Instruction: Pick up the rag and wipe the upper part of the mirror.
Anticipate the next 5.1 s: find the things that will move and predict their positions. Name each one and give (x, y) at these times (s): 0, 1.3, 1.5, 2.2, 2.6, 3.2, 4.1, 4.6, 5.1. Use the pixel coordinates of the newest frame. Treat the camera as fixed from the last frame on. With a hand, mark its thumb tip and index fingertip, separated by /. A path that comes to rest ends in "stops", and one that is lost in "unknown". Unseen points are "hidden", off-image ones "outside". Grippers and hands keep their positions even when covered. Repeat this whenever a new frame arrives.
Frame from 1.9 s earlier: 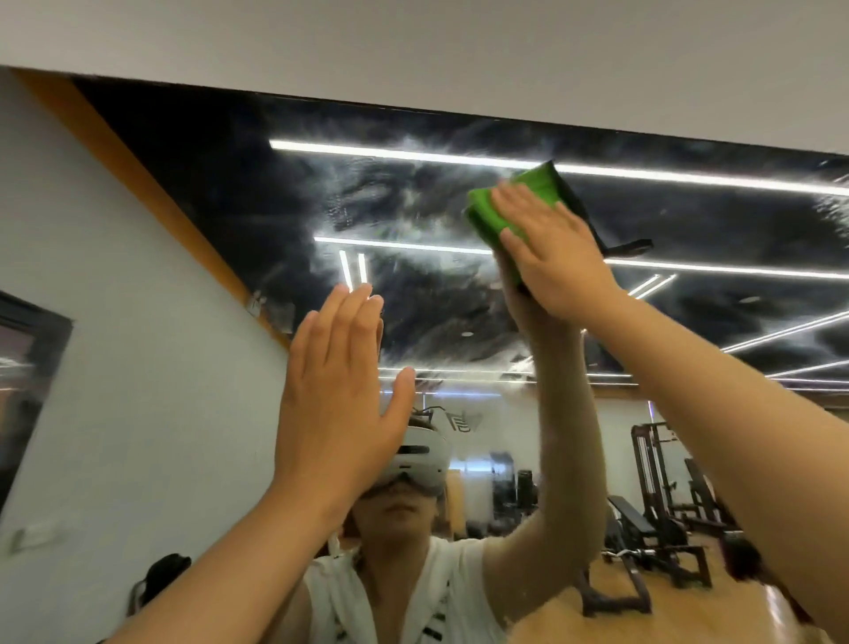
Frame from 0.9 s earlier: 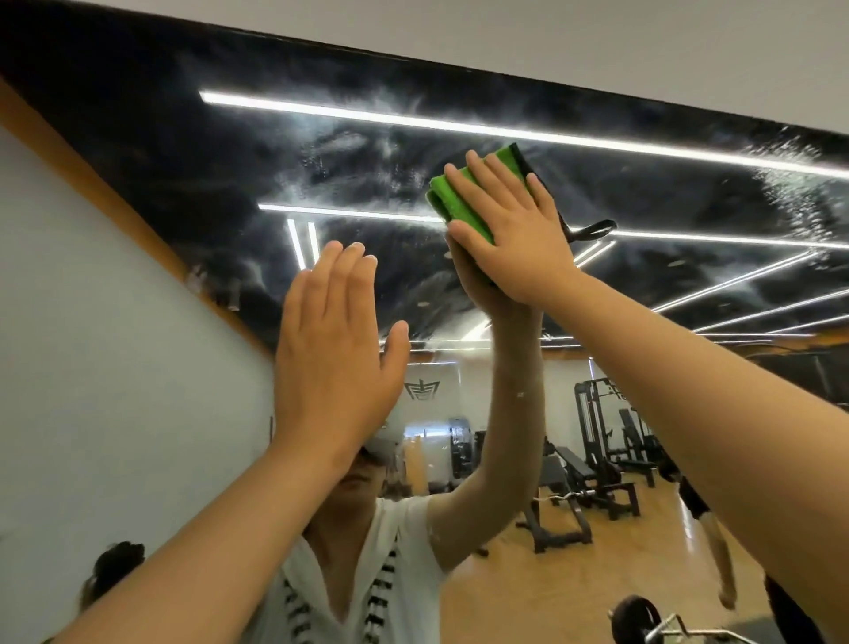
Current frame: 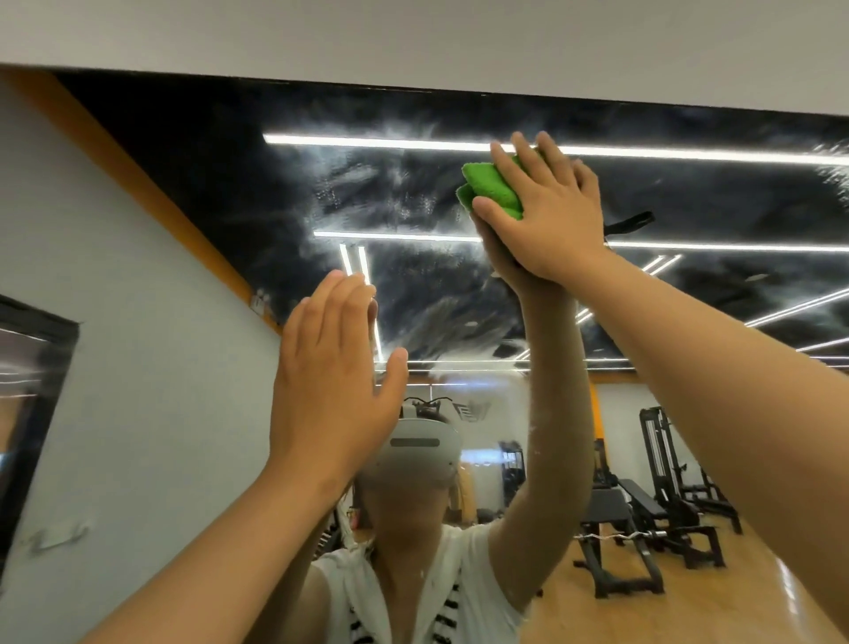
green rag with black trim: (517, 190) (519, 233) (472, 279) (540, 289) (543, 316) (551, 361) (644, 311) (636, 304) (640, 277)
left hand: (397, 347)/(366, 289) (392, 350)/(361, 292) (394, 349)/(363, 291) (397, 349)/(366, 295) (394, 349)/(363, 293) (398, 348)/(368, 298) (566, 357)/(537, 304) (568, 361)/(541, 307) (566, 364)/(541, 304)
right hand: (480, 194)/(494, 140) (497, 241)/(473, 201) (445, 294)/(422, 251) (523, 284)/(503, 245) (529, 324)/(507, 281) (521, 390)/(494, 339) (616, 321)/(589, 275) (608, 322)/(575, 278) (614, 294)/(579, 254)

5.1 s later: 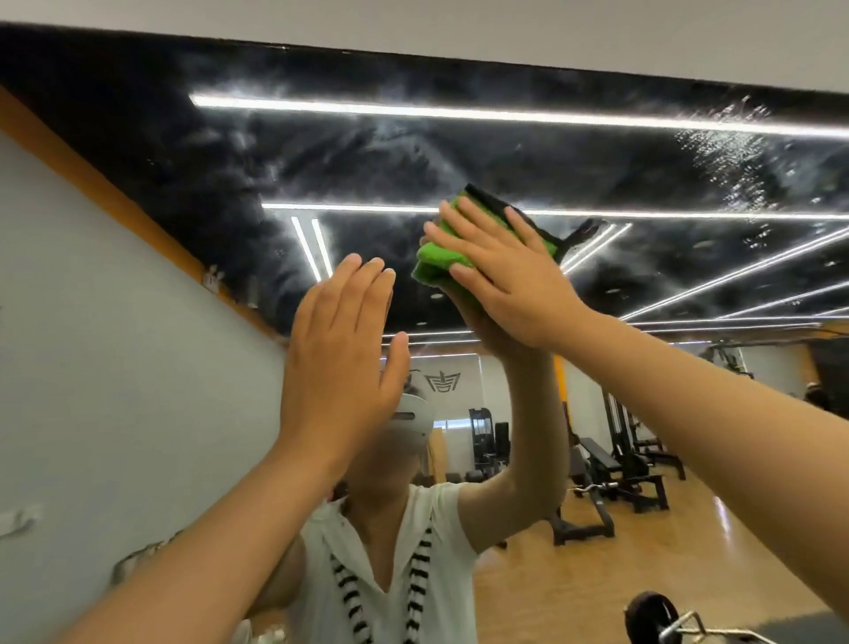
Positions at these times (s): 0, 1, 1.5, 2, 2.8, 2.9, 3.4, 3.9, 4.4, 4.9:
green rag with black trim: (480, 242) (514, 178) (511, 132) (503, 121) (448, 84) (485, 82) (465, 127) (602, 196) (639, 382) (555, 334)
left hand: (399, 329)/(382, 270) (397, 324)/(362, 260) (394, 323)/(360, 259) (377, 323)/(352, 263) (383, 330)/(349, 268) (385, 328)/(353, 266) (383, 321)/(358, 271) (551, 329)/(518, 279) (533, 336)/(518, 286) (469, 335)/(447, 286)
right hand: (453, 260)/(428, 220) (490, 186)/(462, 156) (487, 127)/(479, 94) (476, 104)/(480, 70) (423, 76)/(416, 46) (461, 55)/(471, 30) (436, 133)/(418, 99) (576, 208)/(557, 169) (605, 419)/(577, 368) (524, 363)/(500, 315)

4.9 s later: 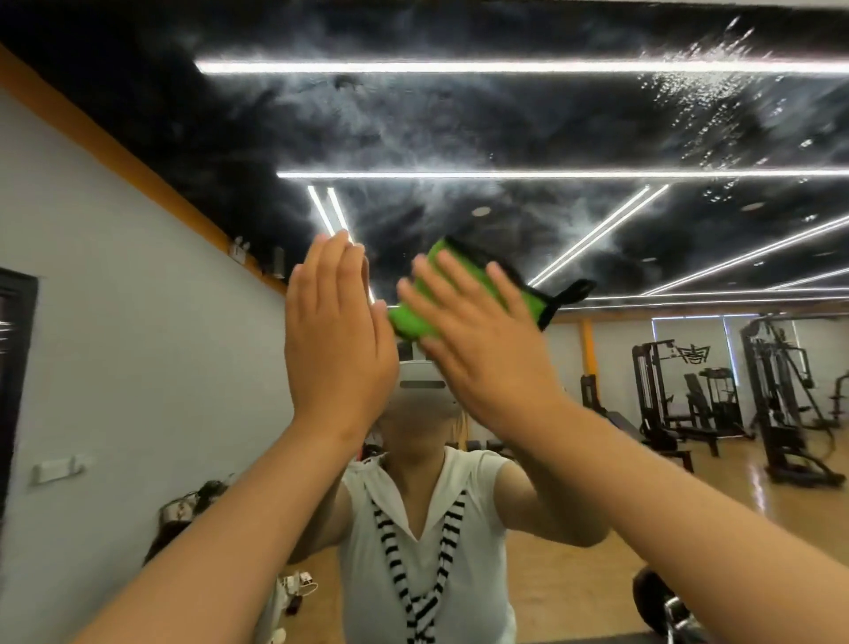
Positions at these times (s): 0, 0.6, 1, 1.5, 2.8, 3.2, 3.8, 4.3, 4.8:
green rag with black trim: (464, 296) (581, 281) (591, 270) (553, 193) (567, 126) (494, 121) (526, 94) (452, 93) (416, 63)
left hand: (369, 296)/(350, 246) (391, 300)/(372, 255) (458, 223)/(435, 173) (432, 231)/(408, 186) (437, 238)/(411, 195) (442, 240)/(409, 193) (461, 225)/(430, 181) (418, 148)/(387, 95) (413, 159)/(379, 98)
right hand: (426, 325)/(411, 277) (557, 310)/(537, 261) (565, 305)/(536, 257) (528, 214)/(497, 174) (541, 132)/(530, 90) (471, 131)/(451, 92) (491, 91)/(481, 51) (409, 107)/(391, 63) (382, 73)/(363, 34)

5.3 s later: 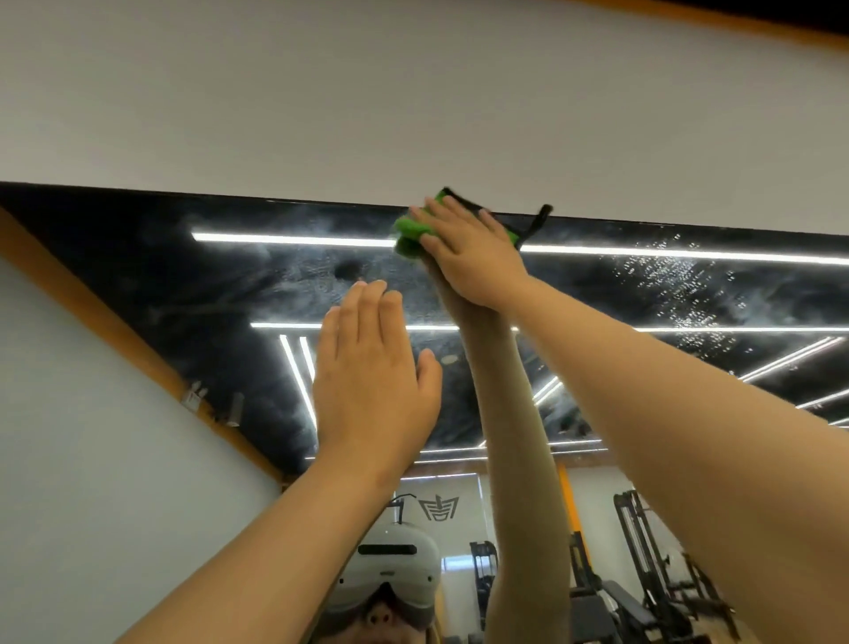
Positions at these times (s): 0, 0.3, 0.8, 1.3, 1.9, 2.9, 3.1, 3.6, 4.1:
green rag with black trim: (451, 230) (403, 238) (494, 246) (545, 272) (543, 401) (646, 407) (659, 433) (699, 444) (705, 416)
left hand: (419, 346)/(384, 294) (418, 346)/(380, 291) (416, 351)/(389, 307) (444, 366)/(411, 321) (471, 459)/(441, 400) (546, 455)/(516, 404) (599, 447)/(561, 404) (595, 452)/(563, 408) (604, 456)/(572, 405)
right hand: (428, 229)/(415, 200) (375, 246)/(357, 213) (471, 248)/(454, 221) (520, 278)/(502, 248) (522, 439)/(481, 389) (628, 436)/(592, 379) (628, 481)/(588, 420) (694, 494)/(634, 439) (698, 460)/(643, 408)

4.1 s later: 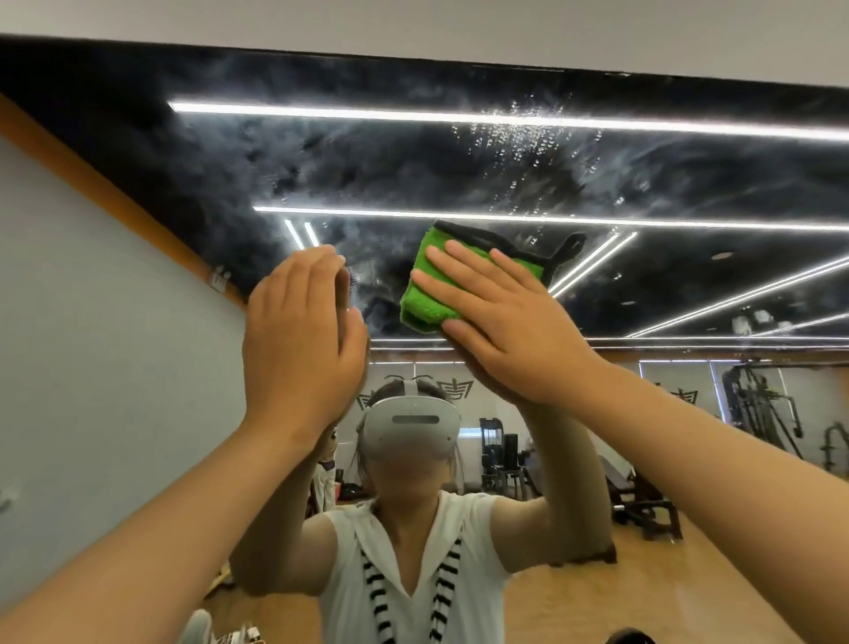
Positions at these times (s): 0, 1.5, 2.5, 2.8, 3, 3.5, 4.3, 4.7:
green rag with black trim: (467, 276) (472, 251) (457, 210) (471, 209) (441, 177) (401, 138) (429, 101) (458, 88)
left hand: (349, 305)/(339, 261) (513, 282)/(498, 208) (493, 239)/(506, 183) (505, 229)/(515, 171) (470, 198)/(482, 145) (437, 143)/(432, 95) (465, 113)/(465, 66) (499, 97)/(499, 50)
right hand: (443, 315)/(416, 268) (586, 335)/(585, 289) stops

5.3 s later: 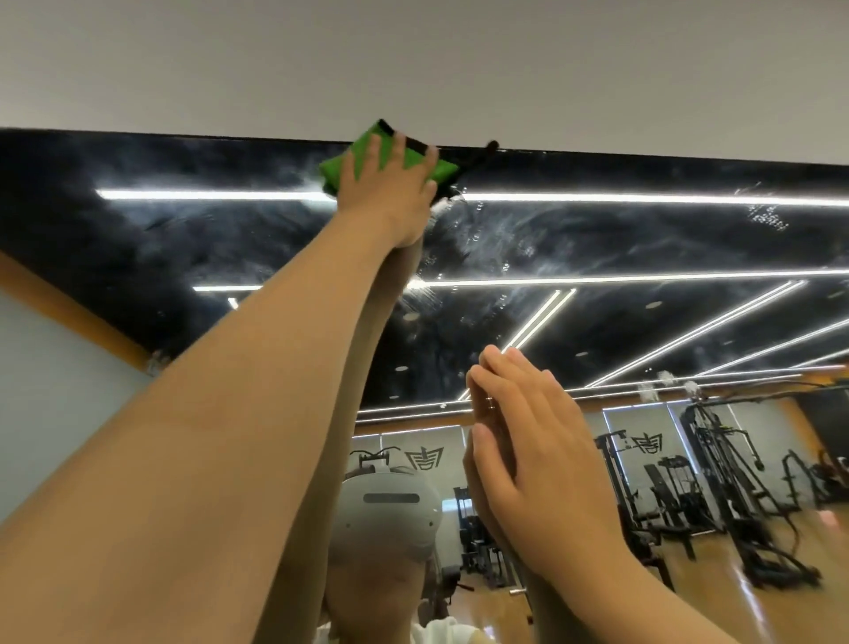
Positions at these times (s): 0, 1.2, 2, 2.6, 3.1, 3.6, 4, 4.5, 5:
green rag with black trim: (387, 166) (402, 236) (362, 278) (468, 417) (424, 438) (444, 367) (506, 337) (483, 284) (533, 294)
left hand: (429, 178)/(431, 141) (433, 260)/(447, 213) (397, 313)/(412, 256) (494, 486)/(506, 424) (441, 505)/(465, 434) (477, 411)/(487, 340) (529, 374)/(547, 315) (523, 318)/(510, 257) (585, 335)/(568, 270)
right hand: (471, 424)/(465, 365) (475, 420)/(468, 365) (500, 425)/(482, 366) (580, 420)/(565, 361) (579, 419)/(568, 359) (580, 419)/(565, 361) (692, 383)/(655, 335) (683, 392)/(656, 344) (684, 391)/(657, 342)

